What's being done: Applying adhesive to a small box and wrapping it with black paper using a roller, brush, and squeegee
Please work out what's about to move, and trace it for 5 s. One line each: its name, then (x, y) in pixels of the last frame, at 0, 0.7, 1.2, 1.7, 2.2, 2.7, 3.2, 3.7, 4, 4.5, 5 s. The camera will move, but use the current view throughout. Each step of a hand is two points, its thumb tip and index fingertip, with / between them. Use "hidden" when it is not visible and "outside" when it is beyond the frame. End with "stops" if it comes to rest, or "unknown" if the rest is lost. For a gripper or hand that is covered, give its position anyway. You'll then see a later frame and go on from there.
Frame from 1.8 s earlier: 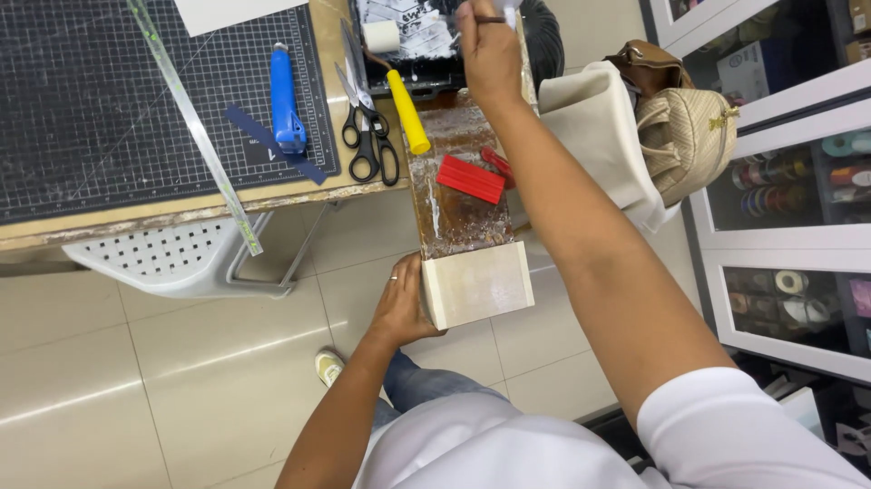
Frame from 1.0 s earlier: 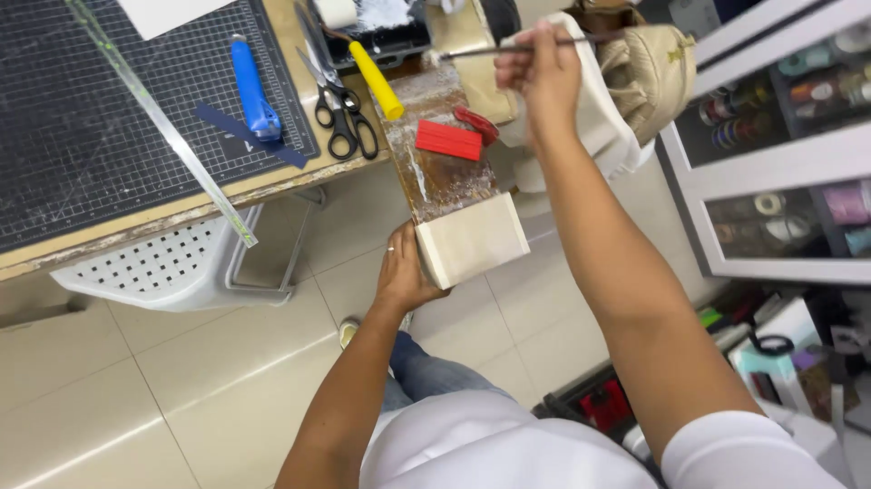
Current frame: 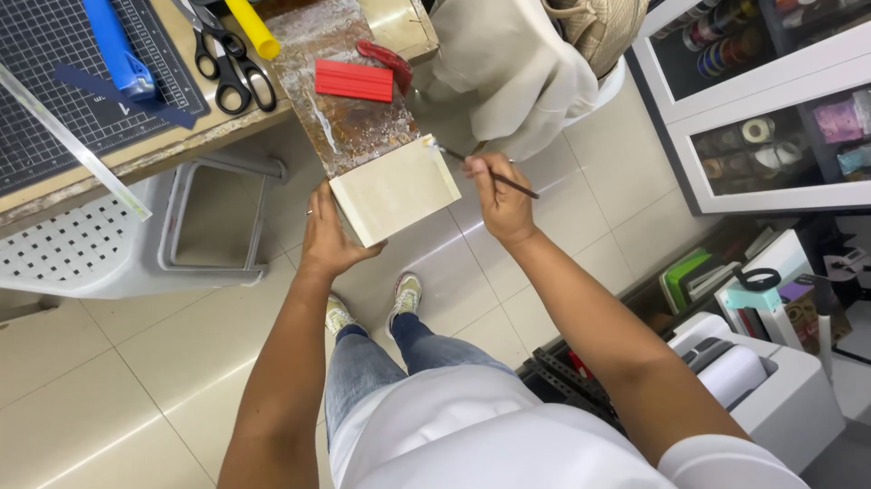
thin brown-handled glue brush: (485, 170) (489, 166) (491, 182) (514, 213) (507, 148) outside outside (502, 187) (514, 204) (487, 175) (512, 211)
right hand: (480, 163)/(470, 170) (481, 154)/(472, 163) (484, 172)/(476, 179) (498, 199)/(493, 209) (491, 138)/(480, 152) outside outside (491, 172)/(481, 184) (497, 191)/(490, 202) (480, 175)/(476, 181) (497, 197)/(493, 206)

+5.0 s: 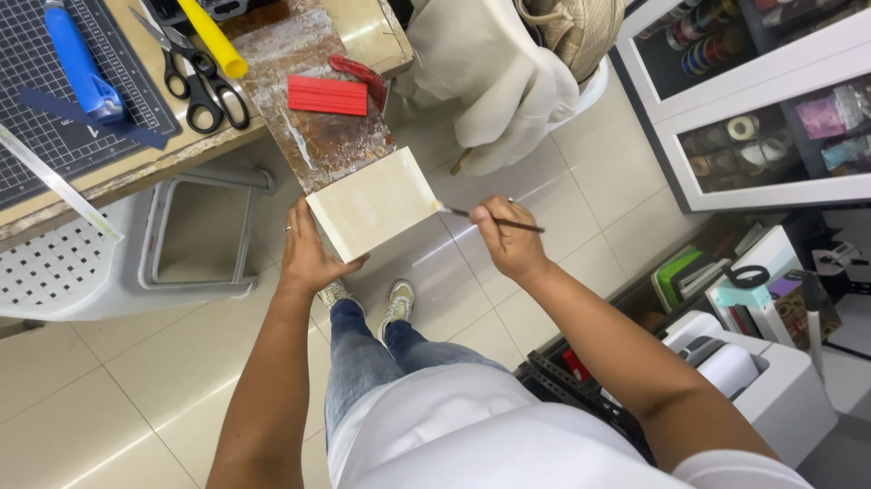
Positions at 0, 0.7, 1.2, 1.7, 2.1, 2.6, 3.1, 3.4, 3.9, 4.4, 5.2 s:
thin brown-handled glue brush: (491, 219) (489, 207) (458, 164) (459, 165) (488, 212) (494, 220) (373, 247) (397, 262) (357, 251) (351, 221) (382, 274)
right hand: (476, 205)/(472, 213) (471, 193)/(469, 205) (445, 155)/(441, 167) (448, 157)/(442, 168) (476, 203)/(467, 214) (480, 208)/(474, 218) (356, 244)/(360, 251) (375, 260)/(378, 266) (340, 245)/(345, 253) (331, 220)/(338, 228) (361, 267)/(365, 276)

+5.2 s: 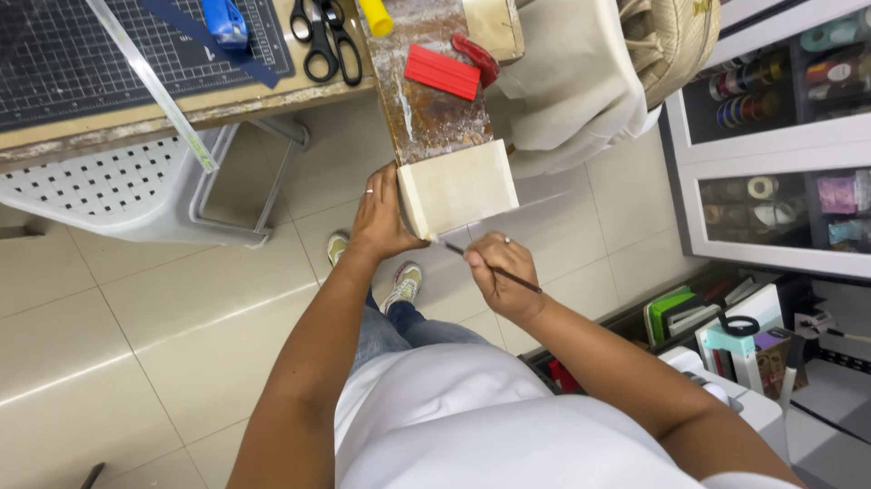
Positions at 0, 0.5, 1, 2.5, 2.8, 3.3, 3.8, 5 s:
thin brown-handled glue brush: (486, 264) (524, 238) outside hidden hidden hidden hidden hidden
left hand: (428, 244)/(397, 163) (432, 247)/(394, 163) (337, 333)/(300, 313) outside outside outside outside outside
right hand: (468, 253)/(465, 262) (499, 228)/(490, 240) outside outside outside outside outside outside

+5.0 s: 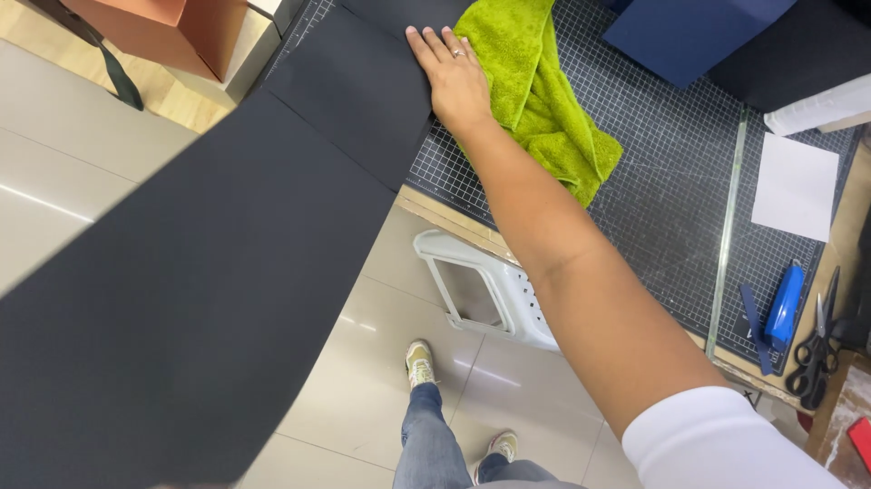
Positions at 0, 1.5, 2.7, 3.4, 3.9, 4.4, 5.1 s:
long black paper sheet: (191, 299) outside outside outside outside outside outside
left hand: (213, 341)/(189, 302) outside outside outside outside outside outside/(754, 486)
right hand: (434, 66)/(409, 27) outside outside outside outside outside outside

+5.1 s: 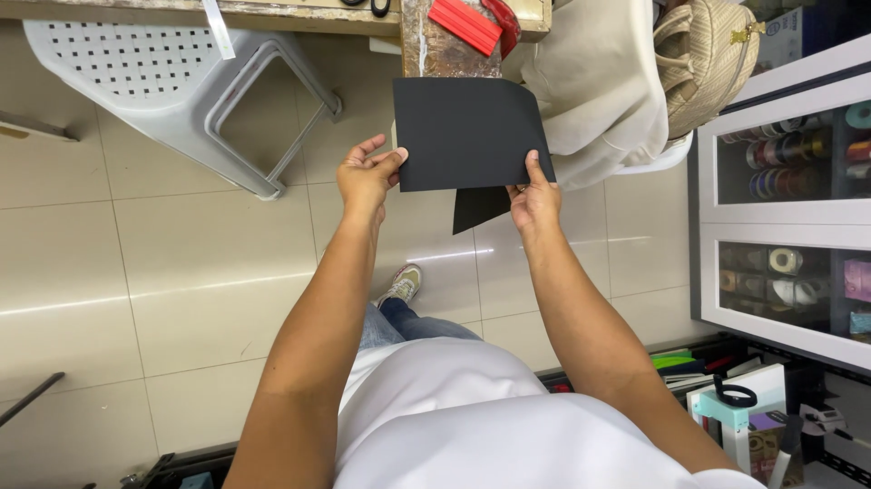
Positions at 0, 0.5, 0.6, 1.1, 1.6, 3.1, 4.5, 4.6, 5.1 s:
long black paper sheet: (470, 133) (468, 137) (467, 136) (462, 134) (461, 132) (434, 114) (462, 96) stops
red plastic squeegee: (464, 24) (464, 24) (464, 24) (464, 24) (464, 24) (450, 13) (409, 75) (400, 96) (407, 91)
left hand: (405, 152)/(385, 138) (404, 155)/(385, 143) (404, 154)/(385, 143) (421, 179)/(374, 150) (422, 182)/(385, 145) (403, 136)/(392, 121) (375, 110)/(397, 119) (374, 109)/(396, 117) (379, 119)/(392, 120)
right hand: (529, 148)/(530, 155) (528, 150)/(528, 158) (527, 150)/(527, 159) (497, 171)/(500, 182) (496, 174)/(499, 182) (456, 27)/(459, 1) (411, 89)/(407, 77) (412, 99)/(407, 88) (413, 105)/(430, 84)

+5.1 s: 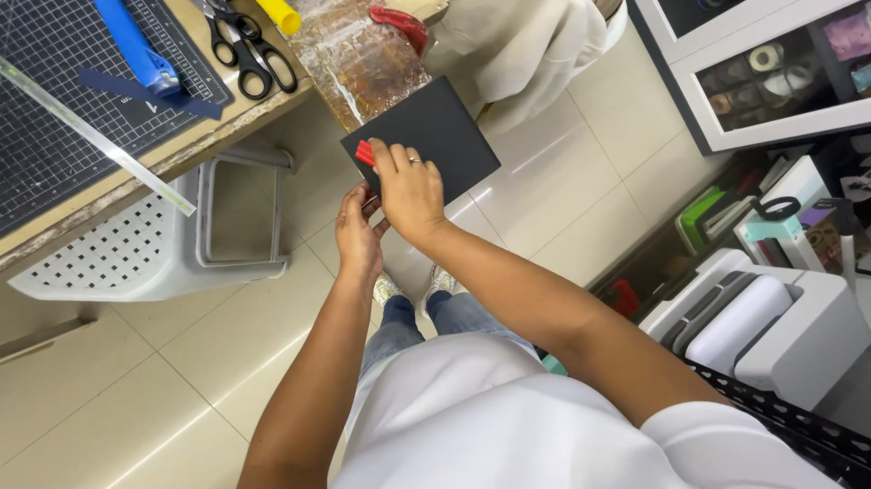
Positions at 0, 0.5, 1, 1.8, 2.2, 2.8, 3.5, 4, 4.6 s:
red plastic squeegee: (372, 155) (399, 135) (471, 135) (452, 135) (444, 127) (445, 173) (501, 154) (467, 171) (450, 178)
left hand: (362, 192)/(371, 184) (366, 195)/(371, 185) (369, 191)/(374, 183) (371, 189)/(374, 184) (365, 184)/(376, 183) (365, 183)/(377, 185) (443, 203)/(437, 164) (429, 214)/(407, 175) (423, 207)/(368, 167)
right hand: (385, 164)/(388, 137) (402, 149)/(406, 118) (457, 157)/(469, 131) (448, 155)/(460, 131) (440, 149)/(452, 123) (443, 188)/(450, 165) (496, 172)/(509, 144) (468, 185)/(472, 162) (452, 193)/(451, 170)

